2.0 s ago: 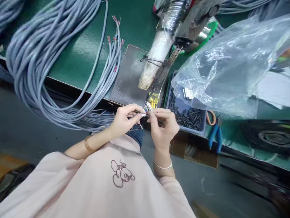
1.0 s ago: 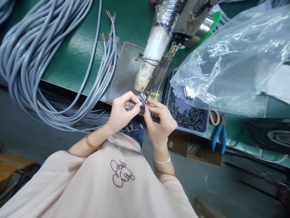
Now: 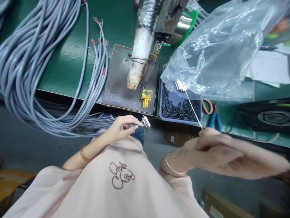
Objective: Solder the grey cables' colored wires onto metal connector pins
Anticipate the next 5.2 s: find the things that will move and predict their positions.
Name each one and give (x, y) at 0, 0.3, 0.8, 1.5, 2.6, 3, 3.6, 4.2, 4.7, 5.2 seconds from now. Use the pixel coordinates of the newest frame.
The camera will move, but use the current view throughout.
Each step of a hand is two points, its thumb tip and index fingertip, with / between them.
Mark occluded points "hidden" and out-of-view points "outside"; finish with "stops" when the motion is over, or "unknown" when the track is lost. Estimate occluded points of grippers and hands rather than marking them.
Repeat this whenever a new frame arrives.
grey cable with metal connector: (141, 124) (136, 119) (143, 132) (141, 118) (133, 111) (135, 108) (134, 98) (132, 99) (132, 104) (134, 98)
left hand: (140, 128)/(142, 127) (136, 123)/(133, 120) (146, 136)/(138, 133) (141, 121)/(140, 121) (137, 115)/(130, 115) (141, 112)/(132, 112) (140, 102)/(131, 103) (139, 103)/(129, 103) (138, 108)/(129, 107) (138, 102)/(130, 101)

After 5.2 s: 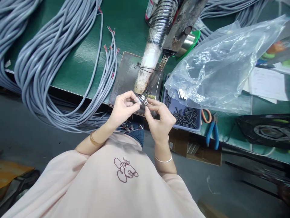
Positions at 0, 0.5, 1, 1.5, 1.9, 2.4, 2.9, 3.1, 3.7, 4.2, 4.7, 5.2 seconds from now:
grey cable with metal connector: (139, 101) (139, 104) (138, 104) (140, 108) (136, 130) hidden hidden hidden hidden hidden hidden hidden
grey cable with colored wire ends: (111, 79) (111, 79) (111, 79) (111, 79) (111, 79) (110, 81) (99, 68) (88, 68) (127, 137) (140, 115) stops
left hand: (143, 105)/(136, 104) (143, 108)/(136, 107) (140, 108)/(136, 108) (141, 112)/(137, 111) (136, 134)/(139, 136) (93, 109)/(93, 97) (89, 100)/(90, 89) (81, 98)/(77, 89) (127, 144)/(128, 138) (139, 120)/(138, 118) (148, 121)/(141, 119) (149, 123)/(139, 118)
right hand: (146, 107)/(145, 111) (146, 110)/(146, 115) (146, 109)/(145, 114) (149, 111)/(149, 115) (174, 117)/(177, 117) (163, 119)/(166, 122) (175, 108)/(177, 113) (179, 96)/(182, 98) (197, 109)/(192, 113) (149, 118)/(146, 121) (152, 113)/(151, 116) (145, 116)/(144, 118)

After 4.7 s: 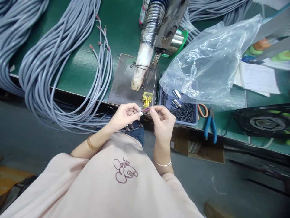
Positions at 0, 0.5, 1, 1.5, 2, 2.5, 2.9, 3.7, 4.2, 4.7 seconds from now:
grey cable with colored wire ends: (141, 113) (139, 112) (139, 113) (136, 111) (150, 157) (132, 105) (137, 105) (135, 102) stops
metal pin connector: (177, 104) (177, 104) (177, 104) (177, 104) (177, 102) (172, 110) (149, 105) (144, 102) stops
left hand: (146, 116)/(139, 114) (146, 117)/(137, 114) (146, 119)/(137, 115) (141, 114)/(135, 113) (154, 158)/(149, 159) (137, 107)/(132, 107) (143, 107)/(136, 107) (141, 103)/(133, 104) stops
right hand: (150, 108)/(149, 112) (143, 111)/(142, 114) (144, 112)/(145, 115) (142, 116)/(143, 121) (176, 102)/(179, 105) (177, 109)/(183, 119) (153, 110)/(151, 111) (146, 110)/(146, 114) stops

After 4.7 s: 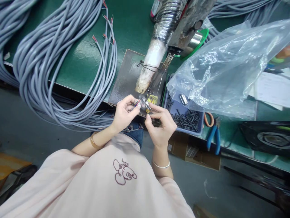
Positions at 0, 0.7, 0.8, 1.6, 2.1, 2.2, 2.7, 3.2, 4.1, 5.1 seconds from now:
grey cable with colored wire ends: (137, 104) (137, 103) (137, 103) (137, 103) (137, 104) (138, 105) (138, 110) (139, 116) stops
metal pin connector: (147, 105) (147, 105) (147, 105) (147, 105) (146, 107) (147, 108) (145, 118) hidden hidden hidden
left hand: (143, 107)/(136, 107) (142, 106)/(137, 107) (142, 105)/(137, 107) (144, 105)/(137, 106) (144, 108)/(137, 108) (144, 109)/(137, 109) (142, 115)/(138, 112) (146, 124)/(138, 117) (145, 119)/(137, 115) (145, 122)/(140, 113)

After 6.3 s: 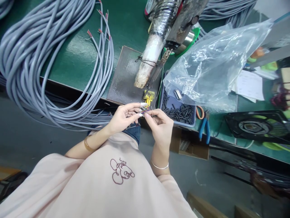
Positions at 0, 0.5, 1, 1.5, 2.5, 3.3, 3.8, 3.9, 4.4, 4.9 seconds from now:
grey cable with colored wire ends: (141, 113) (141, 112) (141, 112) (139, 110) (141, 123) (141, 113) (140, 118) (140, 118) (141, 121) (138, 113)
metal pin connector: hidden hidden hidden (143, 112) (146, 131) (143, 121) (142, 124) (143, 125) (142, 128) (143, 115)
left hand: (144, 117)/(147, 107) (144, 116)/(145, 107) (146, 116)/(141, 111) (144, 111)/(139, 109) (141, 125)/(145, 127) (144, 117)/(142, 113) (145, 121)/(141, 120) (145, 122)/(141, 122) (146, 124)/(140, 125) (145, 116)/(142, 114)
right hand: (145, 113)/(144, 117) (146, 112)/(144, 115) (150, 110)/(147, 106) (138, 117)/(135, 120) (137, 117)/(139, 120) (146, 115)/(143, 117) (147, 114)/(143, 113) (146, 115)/(143, 116) (144, 117)/(141, 120) (156, 114)/(153, 110)

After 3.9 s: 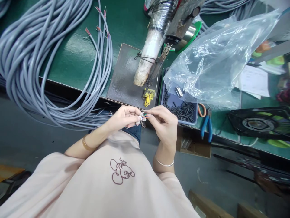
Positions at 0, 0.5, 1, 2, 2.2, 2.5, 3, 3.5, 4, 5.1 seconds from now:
grey cable with colored wire ends: (140, 116) (141, 119) (138, 111) (138, 110) (138, 109) (138, 107) (136, 105) (134, 111) (135, 111) (138, 100)
metal pin connector: (143, 124) (142, 126) (143, 114) (145, 110) (145, 109) (144, 105) (144, 105) (141, 114) (142, 111) (145, 100)
left hand: (145, 121)/(141, 121) (146, 123)/(140, 123) (145, 115)/(142, 112) (146, 115)/(138, 112) (145, 114)/(137, 111) (145, 112)/(136, 110) (136, 109)/(135, 108) (129, 116)/(128, 116) (134, 116)/(130, 117) (145, 103)/(135, 104)
right hand: (146, 113)/(143, 114) (144, 115)/(141, 118) (156, 113)/(154, 108) (181, 123)/(188, 117) (157, 114)/(158, 114) (147, 110)/(147, 112) (170, 117)/(174, 115) (143, 124)/(144, 127) (144, 118)/(144, 120) (147, 109)/(147, 112)

